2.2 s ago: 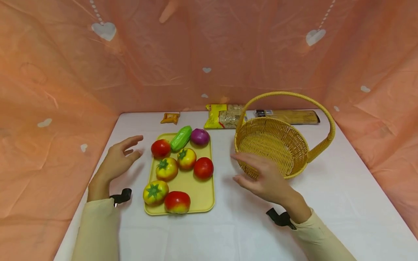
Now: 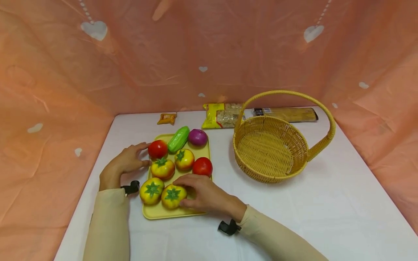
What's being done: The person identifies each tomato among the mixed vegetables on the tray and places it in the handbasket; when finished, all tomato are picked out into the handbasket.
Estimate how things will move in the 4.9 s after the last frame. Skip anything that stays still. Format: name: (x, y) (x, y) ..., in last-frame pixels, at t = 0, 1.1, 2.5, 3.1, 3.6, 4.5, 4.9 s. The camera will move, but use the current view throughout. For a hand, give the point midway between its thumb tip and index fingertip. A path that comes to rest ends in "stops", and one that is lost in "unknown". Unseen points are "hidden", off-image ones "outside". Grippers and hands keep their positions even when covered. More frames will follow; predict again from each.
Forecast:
red and yellow tomato: (174, 196) (250, 133) (246, 151) (251, 159) stops
red tomato: (202, 167) (202, 167) (202, 167) (202, 167) (202, 167) (200, 178) (199, 181)
right hand: (173, 195) (252, 132) (245, 149) (236, 153) (203, 167) (199, 175) (198, 179)

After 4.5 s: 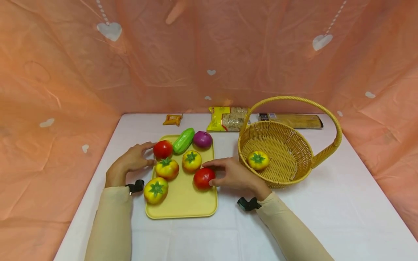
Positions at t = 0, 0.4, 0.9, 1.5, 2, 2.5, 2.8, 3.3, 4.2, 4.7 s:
red tomato: (204, 179) (203, 182) (247, 163) (270, 169) (257, 163) (260, 167) stops
right hand: (203, 176) (202, 181) (249, 163) (271, 167) (256, 161) (238, 155) (210, 156) (192, 155) (189, 162) (190, 161)

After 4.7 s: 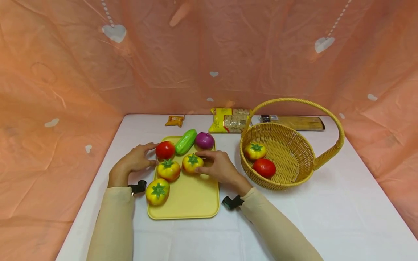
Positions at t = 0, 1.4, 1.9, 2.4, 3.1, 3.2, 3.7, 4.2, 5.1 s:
red and yellow tomato: (193, 163) (275, 170) (283, 173) (281, 141) stops
red and yellow tomato: (168, 170) (168, 170) (168, 170) (168, 170) (168, 170) (168, 170) (167, 171) (201, 163) (278, 167)
right hand: (193, 162) (277, 167) (276, 159) (238, 157) (178, 161) (174, 161) (166, 168) (202, 161) (278, 166)

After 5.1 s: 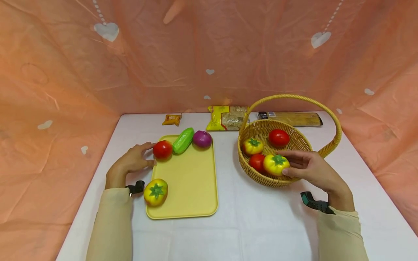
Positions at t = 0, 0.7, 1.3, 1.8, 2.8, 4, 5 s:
red and yellow tomato: (276, 165) (282, 165) (289, 166) stops
red and yellow tomato: (155, 192) (155, 192) (155, 192) (155, 192) (160, 199) (160, 195) (246, 165)
right hand: (276, 163) (264, 155) (203, 165) (166, 181) (161, 191) (159, 191) (248, 164)

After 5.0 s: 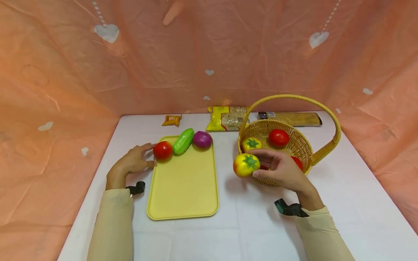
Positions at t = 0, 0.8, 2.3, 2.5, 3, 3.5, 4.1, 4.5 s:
red and yellow tomato: (246, 165) (265, 163) (269, 168) stops
red tomato: (163, 151) (163, 151) (163, 151) (163, 151) (162, 151) (159, 151) (203, 159) (246, 154)
right hand: (248, 164) (264, 164) (174, 149) (167, 146) (159, 148) (158, 148) (205, 154) (251, 153)

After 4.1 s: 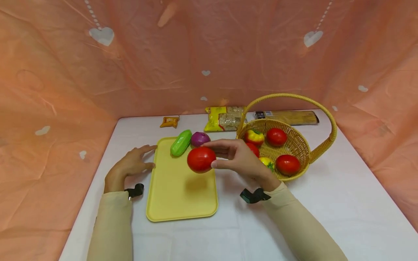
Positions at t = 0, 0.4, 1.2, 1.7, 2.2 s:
red tomato: (201, 159) (244, 154) (252, 151) (257, 157) (254, 159)
right hand: (203, 155) (249, 153) (256, 150) (260, 157) (259, 154)

